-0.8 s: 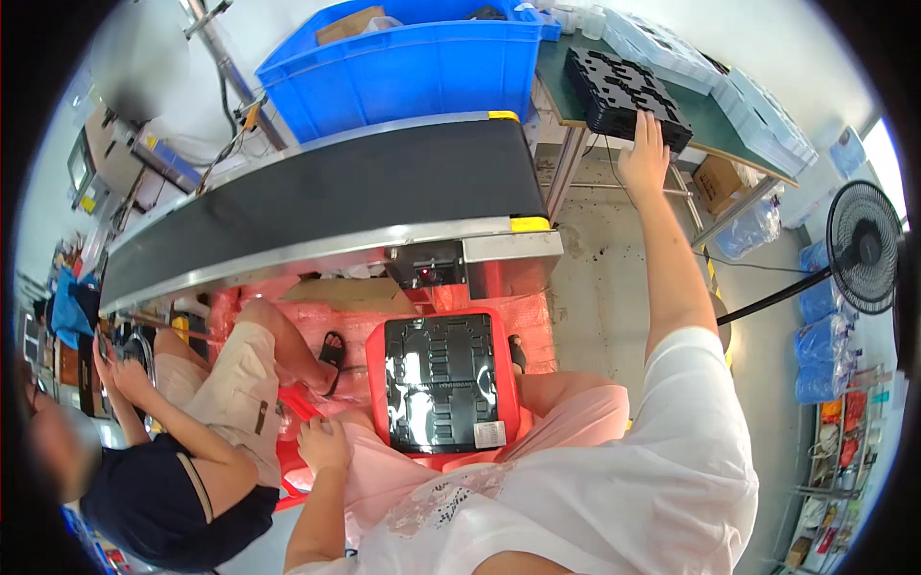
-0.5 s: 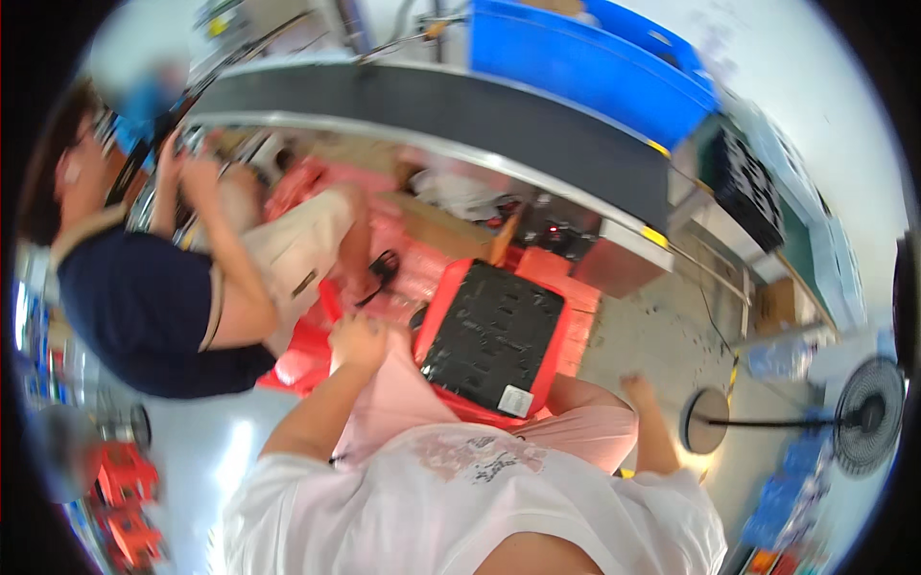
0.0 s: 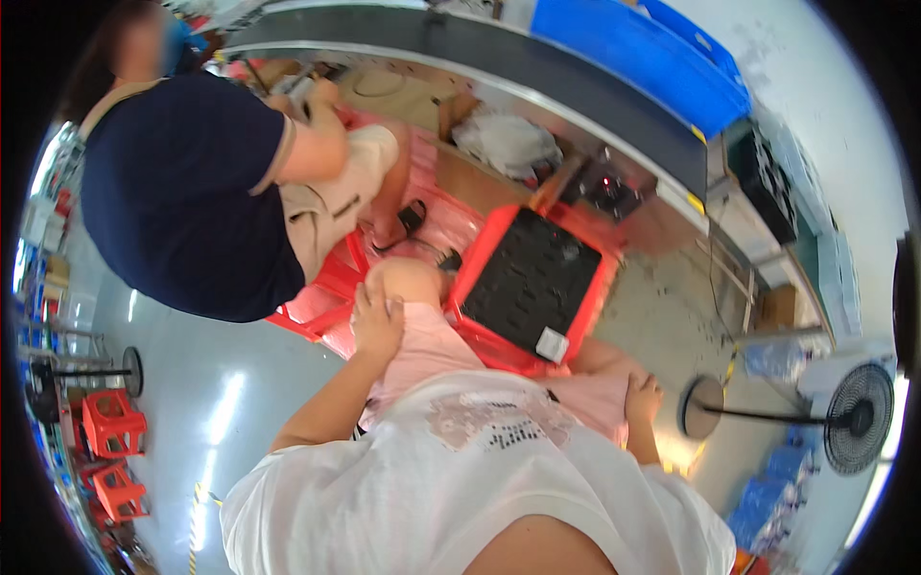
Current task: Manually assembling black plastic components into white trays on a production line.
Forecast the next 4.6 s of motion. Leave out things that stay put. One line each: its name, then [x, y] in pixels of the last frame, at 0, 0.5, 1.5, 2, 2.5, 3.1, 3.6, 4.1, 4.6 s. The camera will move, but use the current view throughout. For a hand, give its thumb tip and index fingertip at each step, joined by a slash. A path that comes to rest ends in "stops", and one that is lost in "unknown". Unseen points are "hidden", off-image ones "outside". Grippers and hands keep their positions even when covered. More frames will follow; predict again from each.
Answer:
left hand: [397, 300]/[375, 273] [420, 286]/[395, 263] [403, 280]/[384, 264] unknown

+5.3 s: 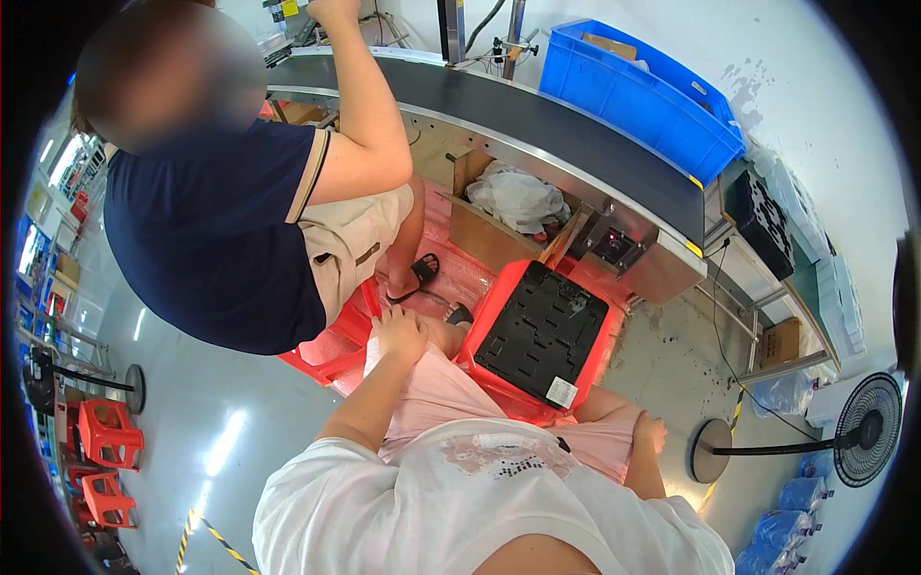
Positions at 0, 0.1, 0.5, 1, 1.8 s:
left hand: [423, 324]/[410, 316] [422, 324]/[409, 316] [419, 324]/[407, 317] [418, 323]/[406, 315] [436, 310]/[424, 306]
right hand: [646, 414]/[656, 423] [646, 413]/[656, 423] [645, 413]/[656, 423] [646, 414]/[656, 423] [658, 192]/[653, 196]

